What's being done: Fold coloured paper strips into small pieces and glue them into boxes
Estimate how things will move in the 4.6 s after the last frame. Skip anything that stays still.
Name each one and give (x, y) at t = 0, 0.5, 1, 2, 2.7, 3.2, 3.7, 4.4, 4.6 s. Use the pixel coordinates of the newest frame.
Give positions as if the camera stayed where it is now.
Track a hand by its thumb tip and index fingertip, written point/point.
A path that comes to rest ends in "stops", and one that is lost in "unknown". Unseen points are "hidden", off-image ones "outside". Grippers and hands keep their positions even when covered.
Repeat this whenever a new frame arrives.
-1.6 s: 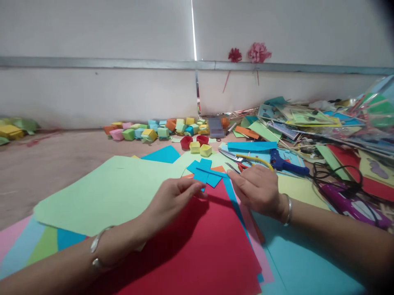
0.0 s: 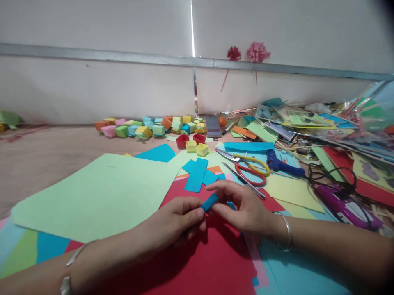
folded blue paper strip: (207, 205) (208, 209) (208, 210) (209, 213) (212, 205) (211, 198) (210, 207) (203, 175) (202, 174)
left hand: (216, 208)/(204, 227) (217, 213)/(201, 234) (216, 215)/(199, 240) (210, 222)/(203, 240) (216, 216)/(209, 230) (210, 215)/(214, 213) unknown
right hand: (217, 204)/(206, 191) (217, 205)/(211, 201) (219, 208)/(215, 215) (218, 211)/(221, 206) (224, 195)/(222, 200) (227, 182)/(225, 182) (215, 204)/(221, 211) (221, 180)/(227, 193) (217, 180)/(219, 194)

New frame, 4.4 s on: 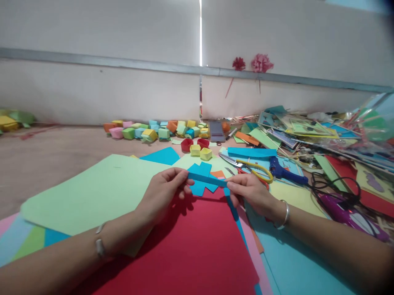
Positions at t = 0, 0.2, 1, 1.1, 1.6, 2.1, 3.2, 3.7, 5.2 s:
folded blue paper strip: (207, 179) (206, 178) (196, 195) (197, 194) (199, 193) (204, 192) (209, 195) (209, 194) (214, 197)
left hand: (190, 170)/(188, 179) (196, 174)/(196, 184) (214, 211)/(210, 212) (214, 213)/(209, 214) (214, 213)/(208, 214) (214, 222)/(205, 215) (212, 212)/(207, 219) (207, 213)/(202, 224) (210, 219)/(203, 220)
right hand: (224, 185)/(230, 198) (221, 185)/(222, 198) (216, 220)/(209, 222) (213, 224)/(208, 224) (213, 216)/(215, 217) (215, 216)/(218, 216) (214, 211)/(210, 208) (215, 213)/(210, 215) (214, 217)/(217, 215)

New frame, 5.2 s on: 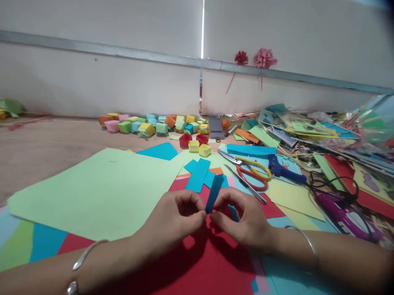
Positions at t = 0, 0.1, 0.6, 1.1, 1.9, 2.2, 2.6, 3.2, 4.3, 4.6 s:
folded blue paper strip: (214, 194) (217, 199) (220, 205) (222, 223) (215, 196) (217, 196) (214, 205) (214, 235) (210, 245) (211, 237)
left hand: (209, 216)/(202, 216) (208, 217)/(203, 217) (203, 214)/(202, 214) (211, 213)/(207, 214) (211, 214)/(203, 211) (218, 215)/(208, 214) (216, 221)/(209, 223) (214, 217)/(205, 215) (218, 212)/(208, 219) (215, 203)/(205, 213)
right hand: (212, 214)/(216, 212) (211, 213)/(214, 209) (213, 211)/(212, 214) (214, 214)/(212, 216) (212, 214)/(210, 213) (214, 213)/(214, 210) (217, 217)/(216, 219) (217, 214)/(211, 219) (216, 214)/(214, 218) (214, 212)/(207, 218)

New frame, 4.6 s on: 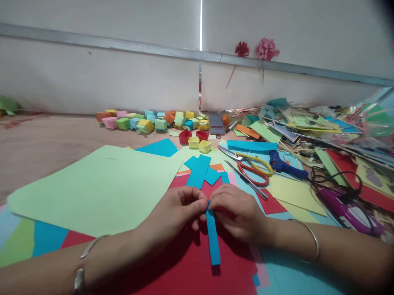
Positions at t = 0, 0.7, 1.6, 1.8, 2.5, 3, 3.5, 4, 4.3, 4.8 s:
folded blue paper strip: (212, 234) (218, 200) (215, 194) (215, 195) (213, 209) (224, 220) (211, 222) (216, 220) (213, 222) (215, 227)
left hand: (216, 200)/(206, 209) (215, 198)/(209, 206) (212, 206)/(208, 209) (211, 206)/(208, 209) (216, 210)/(208, 210) (217, 209)/(209, 210) (210, 206)/(205, 206) (213, 207)/(209, 209) stops
right hand: (215, 209)/(208, 214) (218, 203)/(215, 205) (214, 206)/(218, 205) (214, 207)/(218, 204) (218, 210)/(216, 208) (217, 205)/(214, 206) (216, 204)/(211, 210) (214, 203)/(215, 204) (212, 205)/(214, 205) (214, 208)/(209, 202)

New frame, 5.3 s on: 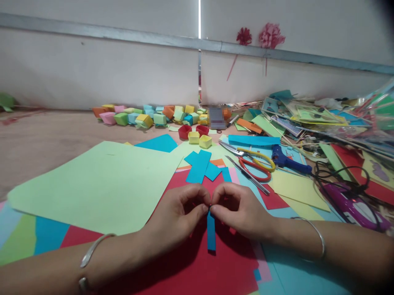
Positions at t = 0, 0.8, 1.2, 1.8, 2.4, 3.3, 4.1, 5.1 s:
folded blue paper strip: (211, 230) (212, 235) (213, 222) (215, 200) (212, 194) (214, 198) (211, 220) (214, 208)
left hand: (211, 204)/(210, 210) (220, 214)/(204, 207) (213, 197)/(194, 200) (215, 199)/(203, 197) (215, 205)/(211, 205) (214, 208)/(208, 209) (216, 209)/(208, 207) (214, 195)/(209, 203)
right hand: (213, 209)/(216, 208) (212, 211)/(217, 208) (217, 203)/(212, 212) (215, 202)/(215, 202) (215, 204)/(215, 197) (214, 210)/(216, 205) (219, 206)/(214, 211) (219, 199)/(212, 207)

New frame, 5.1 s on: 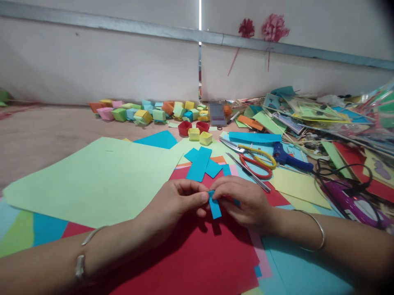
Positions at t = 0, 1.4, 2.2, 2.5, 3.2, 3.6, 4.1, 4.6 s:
folded blue paper strip: (214, 206) (212, 196) (214, 209) (211, 208) (213, 201) (214, 209) (210, 198) (214, 194)
left hand: (215, 192)/(209, 200) (216, 202)/(209, 203) (214, 208)/(208, 208) (211, 205)/(208, 204) (217, 197)/(209, 203) (213, 201)/(211, 209) (211, 189)/(208, 198) (214, 195)/(211, 200)
right hand: (220, 197)/(213, 204) (216, 201)/(216, 200) (219, 208)/(218, 209) (218, 203)/(214, 208) (218, 200)/(216, 203) (221, 205)/(217, 209) (215, 200)/(212, 205) (216, 195)/(215, 194)

